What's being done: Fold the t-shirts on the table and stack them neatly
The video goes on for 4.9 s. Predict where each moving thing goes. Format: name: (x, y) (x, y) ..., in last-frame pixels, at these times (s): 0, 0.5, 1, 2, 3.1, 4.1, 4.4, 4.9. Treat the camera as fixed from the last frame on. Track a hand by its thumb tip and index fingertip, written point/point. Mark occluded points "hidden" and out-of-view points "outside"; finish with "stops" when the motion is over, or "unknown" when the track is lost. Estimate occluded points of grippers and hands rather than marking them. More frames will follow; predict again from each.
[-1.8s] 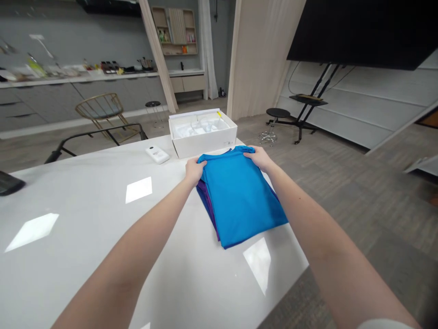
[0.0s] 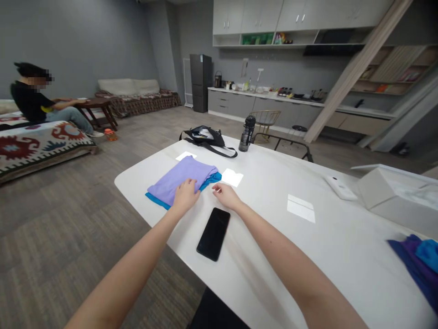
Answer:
lavender printed t-shirt: (181, 178) (181, 179) (199, 169) (318, 234) (296, 249) (380, 257) outside hidden
left hand: (198, 190)/(197, 182) (187, 183)/(188, 183) (183, 169)/(191, 162) (327, 149)/(331, 151) (281, 187)/(280, 187) outside/(424, 103) unknown
right hand: (215, 192)/(212, 189) (200, 181)/(198, 179) (224, 152)/(220, 147) (387, 285)/(376, 278) (337, 203)/(334, 203) outside unknown

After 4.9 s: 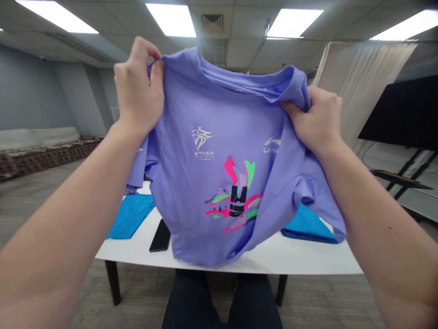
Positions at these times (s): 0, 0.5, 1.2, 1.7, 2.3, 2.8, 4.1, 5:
lavender printed t-shirt: (226, 169) (219, 221) (219, 223) (220, 223) (218, 224) (219, 223) (218, 216) (219, 218)
left hand: (162, 62)/(163, 61) (199, 157)/(194, 157) (203, 181)/(201, 182) (207, 185)/(203, 183) (188, 188)/(188, 187) (189, 187)/(187, 185) (184, 181)/(183, 181) (188, 185)/(187, 182)
right hand: (283, 99)/(290, 109) (245, 162)/(249, 164) (232, 183)/(234, 185) (229, 184)/(233, 184) (245, 191)/(247, 192) (242, 188)/(245, 186) (244, 184)/(247, 183) (238, 190)/(241, 187)

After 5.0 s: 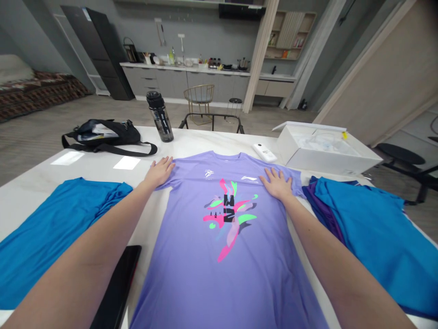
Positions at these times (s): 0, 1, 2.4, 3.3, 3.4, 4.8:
lavender printed t-shirt: (227, 224) (225, 221) (234, 266) (237, 299) (237, 291) (236, 307)
left hand: (174, 165)/(174, 158) (218, 174)/(218, 165) outside/(205, 292) outside outside outside
right hand: (262, 176)/(266, 169) (231, 172)/(235, 165) outside/(262, 299) outside outside outside

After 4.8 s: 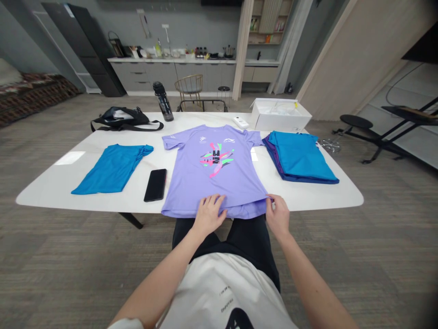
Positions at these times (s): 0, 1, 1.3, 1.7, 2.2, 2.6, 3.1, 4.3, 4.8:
left hand: (225, 209)/(225, 196) (163, 209)/(168, 203) (162, 215)/(168, 210) (160, 220)/(164, 218) (195, 204)/(194, 192) (196, 209)/(195, 195) (200, 211)/(199, 197) (185, 141)/(180, 137) (181, 136)/(180, 134)
right hand: (267, 199)/(265, 196) (276, 204)/(270, 201) (278, 207)/(271, 204) (271, 212)/(268, 211) (247, 204)/(247, 192) (250, 207)/(251, 194) (249, 208)/(250, 196) (249, 138)/(250, 136) (245, 133)/(247, 130)

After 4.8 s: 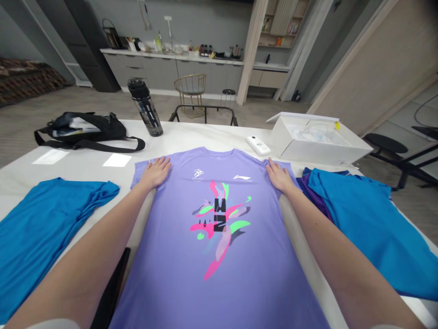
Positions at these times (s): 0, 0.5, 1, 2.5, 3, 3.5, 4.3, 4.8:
lavender printed t-shirt: (219, 230) (218, 227) (219, 222) (221, 231) (216, 226) (218, 235) (219, 235) (224, 239)
left hand: (169, 164)/(168, 159) (179, 163)/(176, 157) (185, 158)/(181, 150) outside unknown
right hand: (267, 166)/(269, 159) (260, 162)/(264, 159) (263, 160)/(271, 154) (280, 163)/(281, 159) (276, 163)/(282, 163) (276, 149)/(276, 147) (268, 168)/(276, 166) unknown

